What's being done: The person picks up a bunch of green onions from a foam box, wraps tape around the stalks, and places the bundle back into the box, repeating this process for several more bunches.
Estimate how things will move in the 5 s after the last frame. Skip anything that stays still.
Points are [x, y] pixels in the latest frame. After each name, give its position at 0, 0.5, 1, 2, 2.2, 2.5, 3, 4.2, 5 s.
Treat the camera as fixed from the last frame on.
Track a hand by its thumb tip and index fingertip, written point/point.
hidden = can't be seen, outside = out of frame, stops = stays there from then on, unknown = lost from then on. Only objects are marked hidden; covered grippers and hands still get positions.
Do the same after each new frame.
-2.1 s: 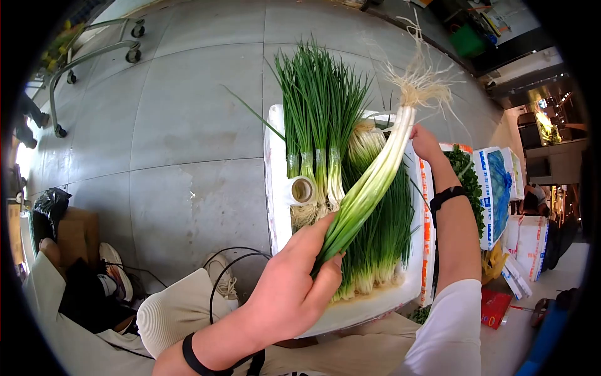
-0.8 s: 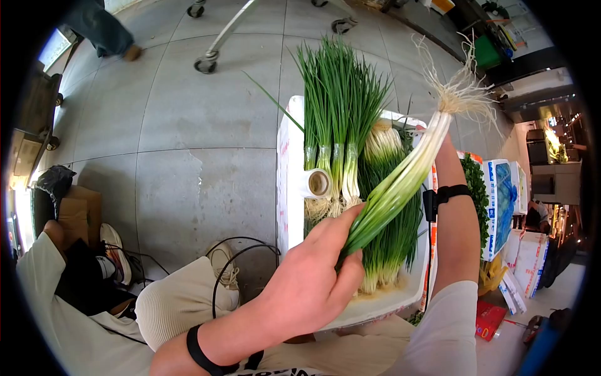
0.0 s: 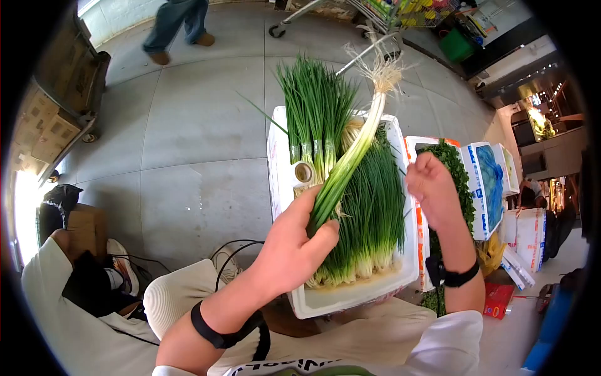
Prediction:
bunch of green onions with long roots: [345, 169] [392, 281] [374, 328] [361, 305] [361, 296] [357, 289] [355, 291] [337, 258] [331, 244]
left hand: [330, 223]/[326, 192] [358, 292]/[373, 264] [342, 323]/[343, 315] [313, 309]/[316, 291] [316, 299]/[315, 277] [331, 314]/[330, 271] [335, 317]/[335, 294] [329, 288]/[325, 262] [325, 279]/[322, 264]
right hand: [406, 173]/[418, 169] [403, 275]/[403, 257] [388, 325]/[393, 311] [392, 290]/[394, 272] [390, 281]/[391, 266] [387, 273]/[386, 259] [384, 281]/[376, 269] [323, 298]/[335, 291] [350, 295]/[349, 288]

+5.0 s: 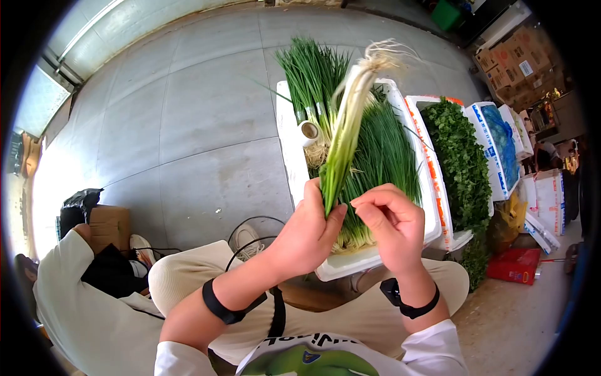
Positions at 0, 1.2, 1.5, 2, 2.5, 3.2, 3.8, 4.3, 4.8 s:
bunch of green onions with long roots: [336, 169] [271, 131] [257, 127] [262, 132] [293, 135] [360, 201] [366, 202] [369, 202] [359, 203]
left hand: [336, 207]/[331, 191] [285, 167]/[295, 152] [257, 153]/[289, 150] [267, 153]/[296, 160] [310, 187]/[314, 186] [335, 222]/[332, 192] [333, 219]/[332, 179] [344, 216]/[339, 180] [355, 223]/[346, 209]
right hand: [359, 206]/[357, 199] [397, 190]/[372, 194] [390, 199]/[363, 193] [361, 217]/[352, 191] [361, 214]/[372, 166] [380, 192]/[409, 149] [385, 190]/[411, 140] [384, 196]/[413, 140] [401, 196]/[425, 138]

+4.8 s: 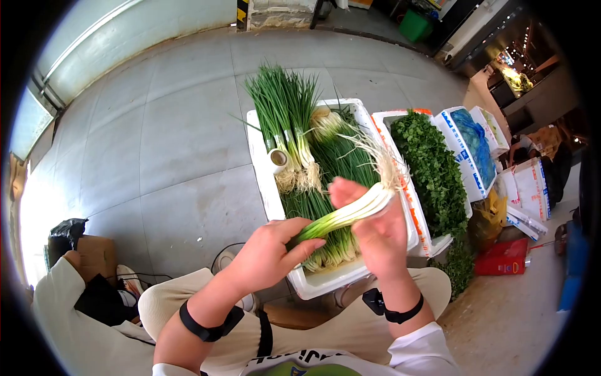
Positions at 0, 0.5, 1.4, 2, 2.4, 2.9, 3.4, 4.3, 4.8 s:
bunch of green onions with long roots: [324, 226] [318, 221] [291, 193] [264, 166] [275, 166] [272, 166] [277, 167] [270, 162] [272, 167]
left hand: [321, 244]/[312, 231] [317, 235]/[310, 221] [286, 210]/[276, 209] [260, 179]/[252, 183] [271, 177]/[263, 174] [266, 175]/[259, 175] [273, 178]/[265, 176] [267, 175]/[259, 176] [271, 182]/[260, 182]
right hand: [358, 217]/[382, 159] [376, 202]/[417, 159] [445, 171]/[470, 150] [368, 103]/[371, 96] [363, 105]/[359, 103] [361, 105]/[358, 104] [354, 100]/[355, 98] [374, 98]/[364, 97] [363, 114]/[356, 114]

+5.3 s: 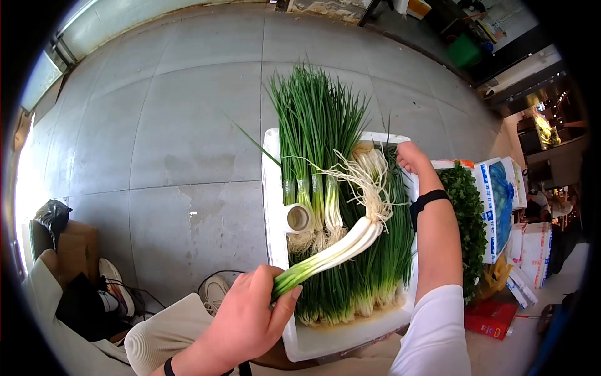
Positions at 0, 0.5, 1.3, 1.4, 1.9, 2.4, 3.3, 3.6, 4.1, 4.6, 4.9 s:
bunch of green onions with long roots: [302, 270] [303, 276] [288, 284] [301, 308] [345, 331] [393, 368] [331, 299] [322, 285] [320, 293] [312, 296] [314, 295]
left hand: [294, 289]/[279, 281] [297, 295]/[282, 285] [305, 318]/[277, 304] [316, 329]/[289, 310] [347, 351]/[343, 339] [383, 368]/[371, 357] [357, 312]/[328, 312] [354, 303]/[330, 305] [349, 308]/[330, 312] [344, 309]/[325, 313] [344, 312]/[321, 309]
right hand: [398, 147]/[397, 152] [406, 137]/[401, 142] [468, 295]/[439, 282] [443, 326]/[431, 305] [436, 322]/[463, 287] outside/[423, 355] [384, 287]/[389, 282] [370, 302]/[374, 299] [366, 306]/[374, 299] [371, 307]/[377, 301] [385, 293]/[394, 287]

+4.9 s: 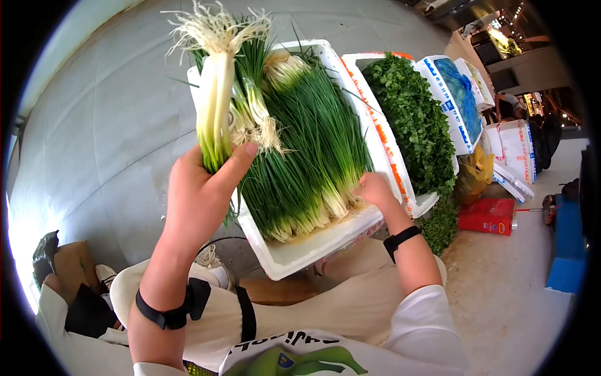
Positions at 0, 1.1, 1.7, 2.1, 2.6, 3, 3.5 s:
bunch of green onions with long roots: [214, 136] [220, 140] [278, 168] [299, 175] [318, 170] [317, 159] [293, 144]
loose bunch of green onions: hidden [352, 161] [331, 168] [345, 173] [353, 171] [360, 149] [369, 150]
left hand: [248, 146]/[236, 162] [253, 149]/[238, 167] [297, 181]/[281, 187] [325, 192]/[301, 201] [348, 200]/[338, 197] [345, 190]/[340, 176] [326, 170]/[312, 151]
right hand: [354, 189]/[363, 182] [362, 183]/[367, 183] [348, 180]/[345, 186] [330, 217]/[331, 191] [345, 219]/[344, 190] [343, 199]/[340, 169] [340, 179]/[340, 165]

